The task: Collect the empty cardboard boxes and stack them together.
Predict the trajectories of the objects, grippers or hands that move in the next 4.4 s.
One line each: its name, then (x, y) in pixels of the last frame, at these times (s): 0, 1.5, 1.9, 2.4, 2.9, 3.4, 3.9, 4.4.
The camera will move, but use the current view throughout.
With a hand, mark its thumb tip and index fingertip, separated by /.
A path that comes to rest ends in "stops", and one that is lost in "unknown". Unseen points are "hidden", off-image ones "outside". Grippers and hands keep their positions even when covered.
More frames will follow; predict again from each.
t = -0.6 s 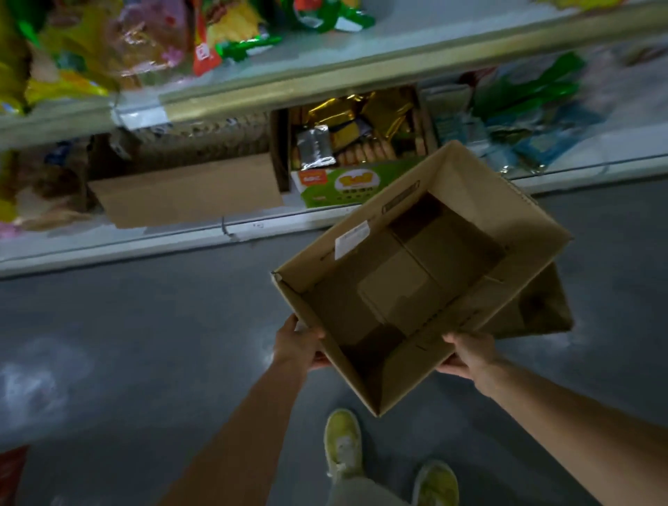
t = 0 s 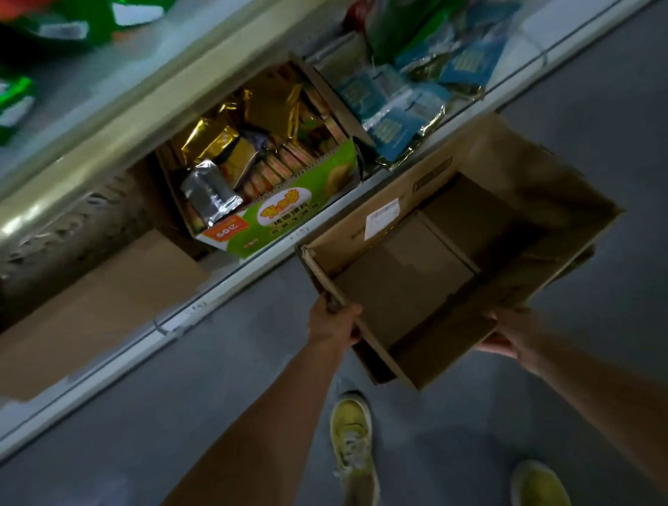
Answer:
brown cardboard box with white label: (449, 256) (465, 258) outside hidden hidden hidden hidden hidden
shallow cardboard box with green sides: (378, 367) (495, 342) outside hidden hidden hidden hidden hidden
left hand: (360, 306)/(333, 293) (379, 326)/(374, 315) (498, 318)/(483, 310) unknown
right hand: (487, 315)/(482, 317) (463, 394)/(469, 386) (632, 452)/(623, 424) unknown

